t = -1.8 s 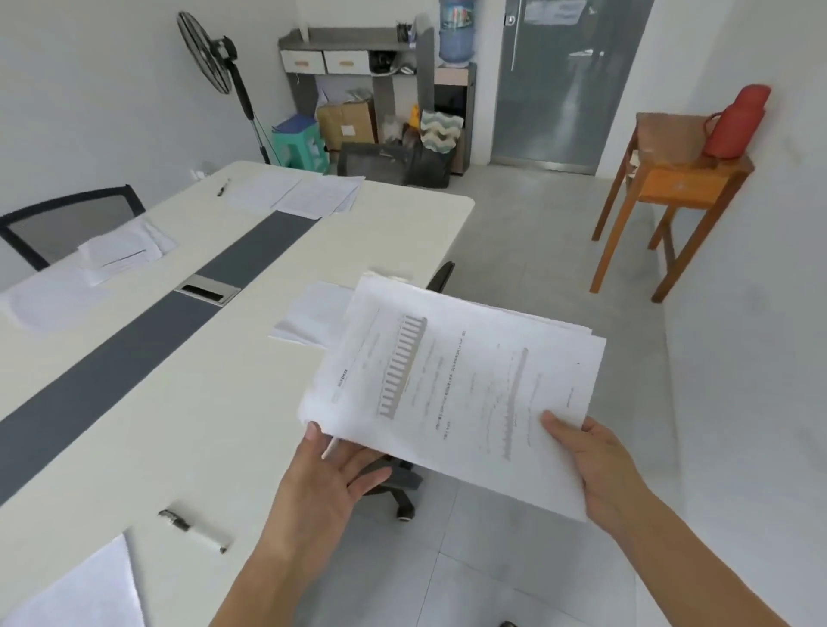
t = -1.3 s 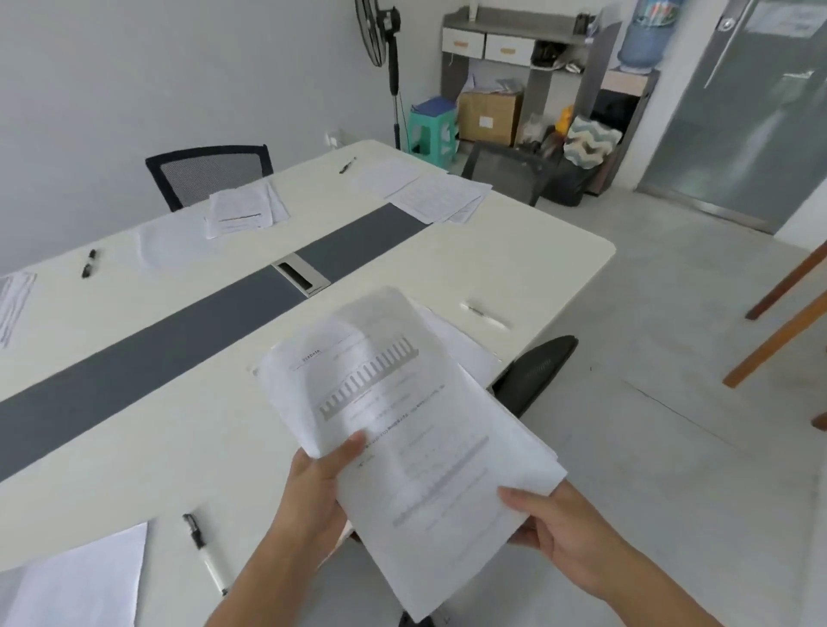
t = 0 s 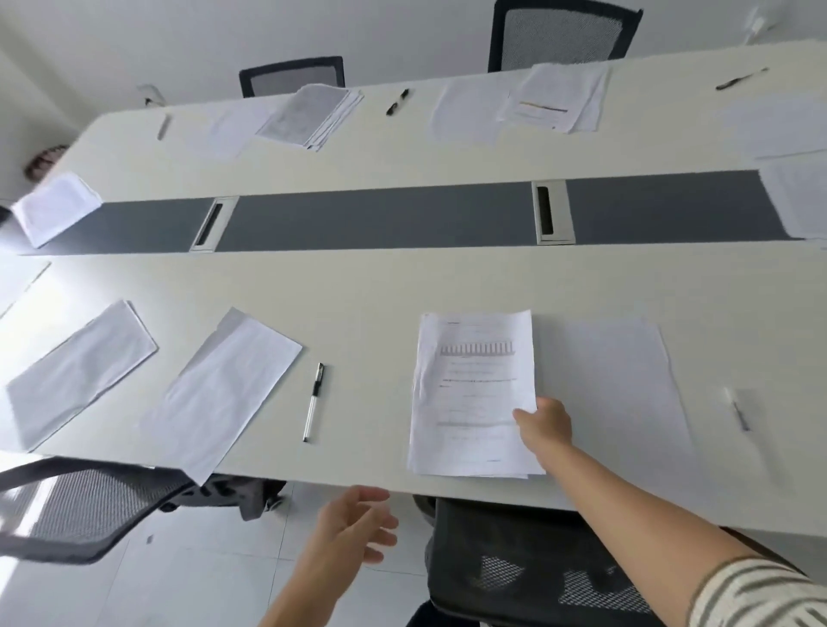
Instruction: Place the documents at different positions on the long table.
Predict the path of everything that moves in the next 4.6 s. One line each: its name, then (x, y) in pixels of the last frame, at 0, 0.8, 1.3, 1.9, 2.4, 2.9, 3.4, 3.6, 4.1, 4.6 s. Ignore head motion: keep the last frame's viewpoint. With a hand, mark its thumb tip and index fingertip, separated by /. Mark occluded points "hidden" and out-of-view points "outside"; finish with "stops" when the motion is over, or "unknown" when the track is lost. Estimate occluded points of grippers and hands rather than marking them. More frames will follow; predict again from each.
blank white sheets: (618, 401) (618, 401) (663, 409) (662, 415) (701, 333) (677, 386) (664, 404) (658, 406) (646, 384) (646, 384)
white pen: (738, 411) (738, 411) (777, 403) (792, 403) (792, 403) (786, 401) (779, 399) (773, 411) (650, 393) (644, 387)
left hand: (381, 510)/(389, 504) (581, 466)/(583, 452) (645, 492)/(639, 452) (623, 458)/(595, 417) (655, 350)/(651, 327) (606, 381)/(601, 373) (608, 480)/(602, 448) (604, 494)/(597, 469) (619, 470)/(600, 451) (460, 426)/(441, 407)
right hand: (521, 413)/(520, 417) (734, 447)/(740, 429) (787, 431)/(788, 416) (702, 414)/(699, 415) (760, 364)/(754, 351) (709, 393)/(711, 391) (764, 415)/(780, 405) (771, 431)/(774, 425) (648, 413)/(655, 404) (584, 421)/(584, 404)

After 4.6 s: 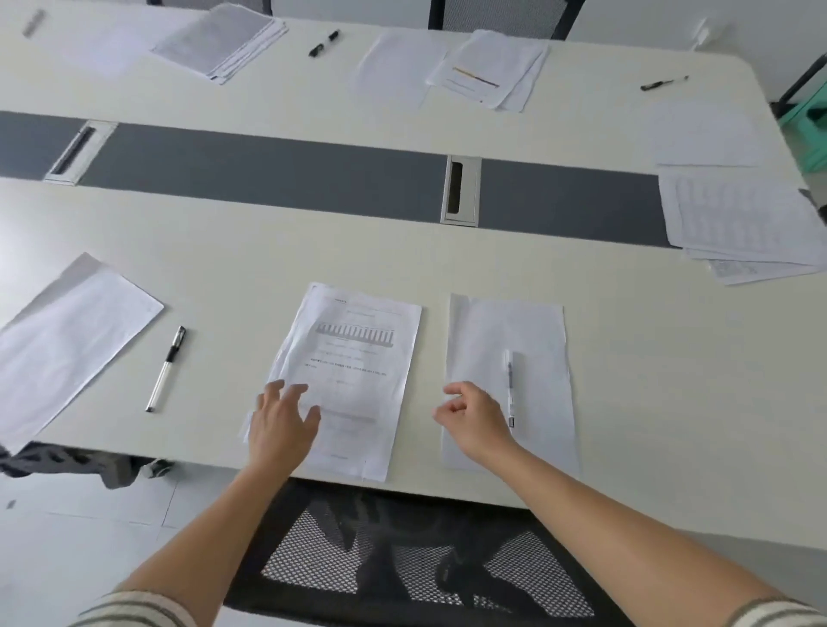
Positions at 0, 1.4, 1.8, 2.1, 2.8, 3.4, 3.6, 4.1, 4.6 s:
printed paper stack with chart: (341, 380) (356, 327) (389, 369) (377, 373) (376, 371) (378, 371) (381, 371) (380, 372) (348, 325)
left hand: (315, 406)/(303, 384) (296, 340)/(298, 328) (307, 404)/(297, 379) (329, 440)/(334, 394) (338, 450)/(330, 393) (336, 444)/(327, 391) (337, 444)/(328, 392) (326, 452)/(325, 398) (294, 341)/(296, 314)
right hand: (436, 409)/(445, 392) (362, 352)/(368, 330) (401, 361)/(419, 362) (449, 370)/(466, 363) (406, 393)/(426, 366) (450, 426)/(470, 393) (450, 425)/(469, 392) (394, 374)/(407, 380) (384, 360)/(372, 364)

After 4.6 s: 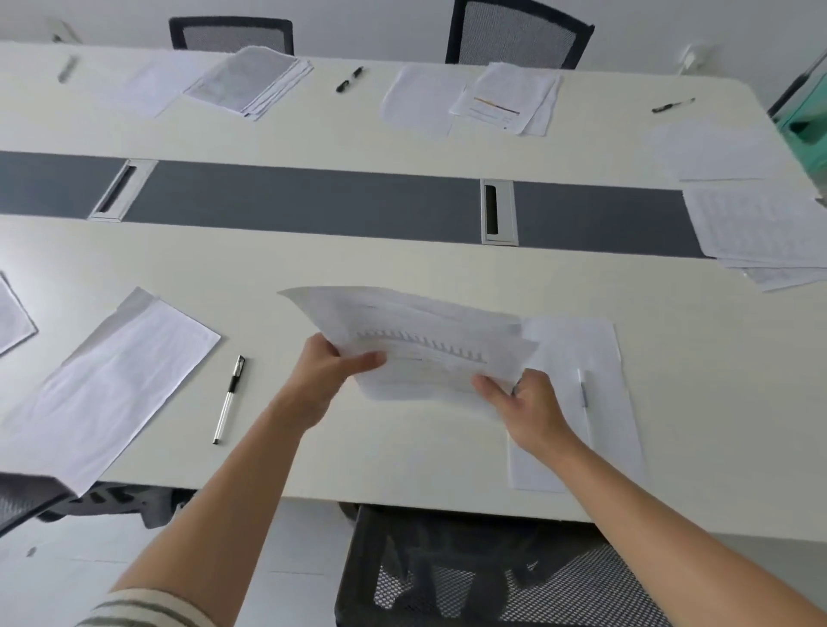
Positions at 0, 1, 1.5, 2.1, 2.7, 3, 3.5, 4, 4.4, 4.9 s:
printed paper stack with chart: (416, 346) (440, 398) (439, 396) (439, 389) stops
blank white sheets: (579, 401) (579, 401) (563, 403) (569, 371) stops
blank white sheet with creased corner: (114, 388) (114, 388) (114, 388) (114, 388) (114, 388) (114, 388) (114, 388) (114, 388) (90, 376) (64, 355)
left hand: (390, 364)/(383, 338) (403, 467)/(391, 417) (405, 470)/(401, 414) (399, 473)/(385, 425) outside outside outside outside outside outside
right hand: (473, 379)/(466, 383) (463, 388)/(488, 394) (538, 437)/(561, 405) (539, 429)/(559, 398) outside outside outside (45, 437)/(81, 405) (37, 429)/(92, 386) (82, 387)/(113, 360)

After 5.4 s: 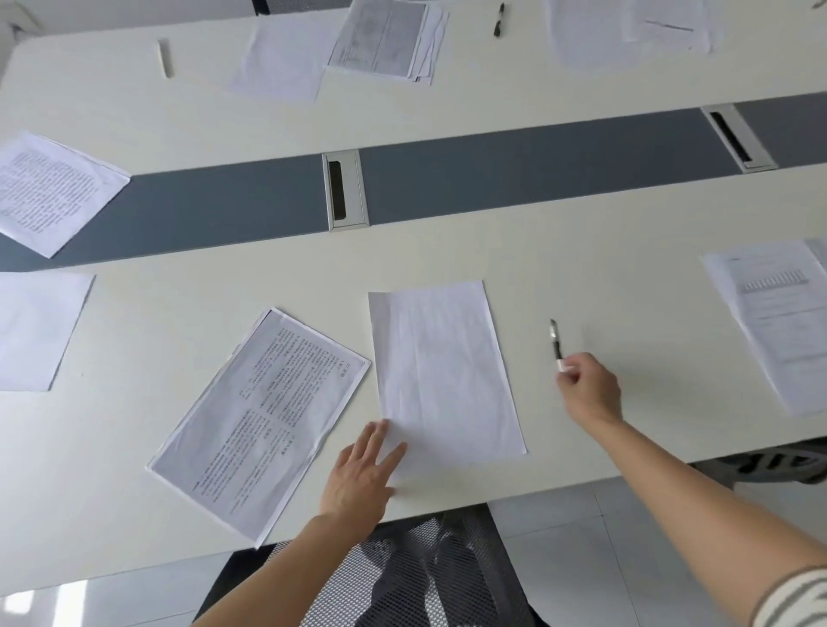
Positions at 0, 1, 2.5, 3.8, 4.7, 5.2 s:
blank white sheet with creased corner: (443, 378) (443, 378) (443, 378) (438, 396) (424, 397) (424, 397)
white pen with black cap: (557, 352) (440, 395) stops
paper stack with two-column text: (260, 425) (267, 434) (301, 409) (306, 413) stops
left hand: (395, 479)/(406, 432) (260, 498)/(240, 458) (222, 488)/(217, 462) (303, 501)/(289, 446) outside outside
right hand: (565, 375)/(564, 368) (312, 443)/(337, 445) (320, 409)/(334, 407) (417, 454)/(432, 406) outside outside

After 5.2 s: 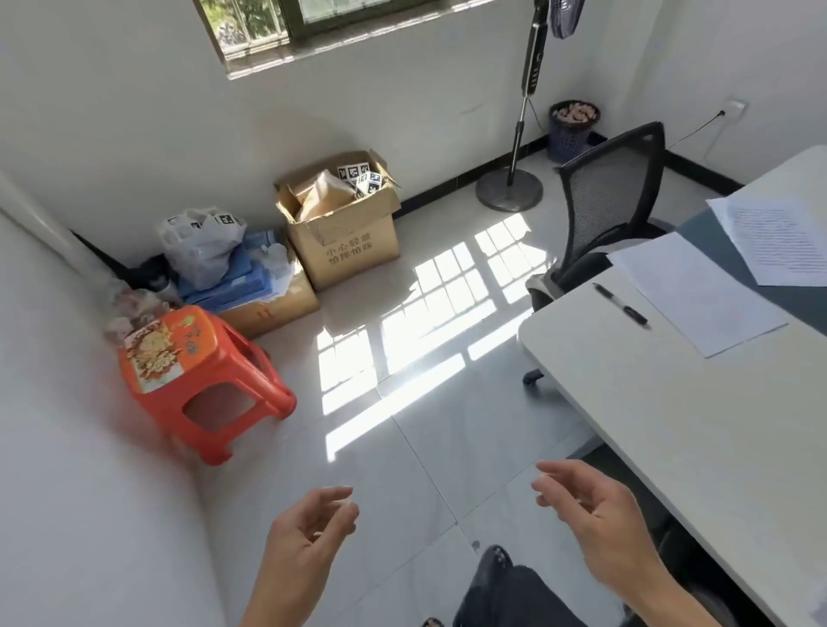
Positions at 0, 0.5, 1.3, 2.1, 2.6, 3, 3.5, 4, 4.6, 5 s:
paper stack with dense text: (778, 240) (778, 240) (778, 240) (778, 240) (778, 240) (778, 240) (772, 238) (814, 210) (801, 210) (754, 254)
left hand: (356, 508)/(356, 499) (373, 249)/(372, 250) (436, 102)/(438, 102) (605, 52)/(608, 53) (712, 62)/(718, 60) (759, 94)/(764, 94) (769, 195)/(790, 210) (808, 173)/outside outside (785, 182)/(797, 193)
right hand: (536, 485)/(534, 472) (490, 247)/(488, 242) (507, 118)/(510, 115) (653, 68)/(658, 76) (690, 107)/(697, 105) (742, 160)/(744, 166) (754, 217)/(737, 226) (811, 186)/(818, 182) (792, 184)/(807, 190) (763, 233)/(762, 245)

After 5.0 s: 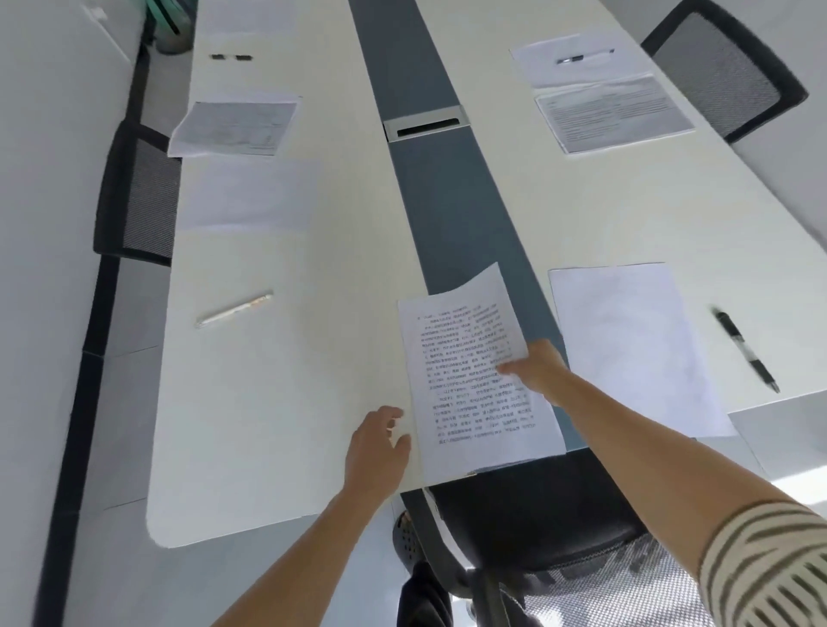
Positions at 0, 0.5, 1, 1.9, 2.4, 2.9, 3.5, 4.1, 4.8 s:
blank white sheet: (636, 349) (630, 351) (592, 343) (588, 342) (588, 342) (588, 342) (588, 342) hidden hidden
black pen: (747, 350) (747, 350) (747, 350) (651, 318) (589, 336) (585, 338) (585, 338) hidden hidden
left hand: (405, 432)/(402, 408) (466, 457)/(456, 408) (457, 448)/(446, 401) (458, 449)/(446, 403) (457, 449)/(447, 403) (420, 475)/(412, 455) outside outside outside
right hand: (497, 370)/(503, 359) (600, 406)/(620, 370) (575, 398)/(590, 358) (663, 347)/(660, 340) (596, 363)/(607, 358) (551, 420)/(550, 408) outside outside outside

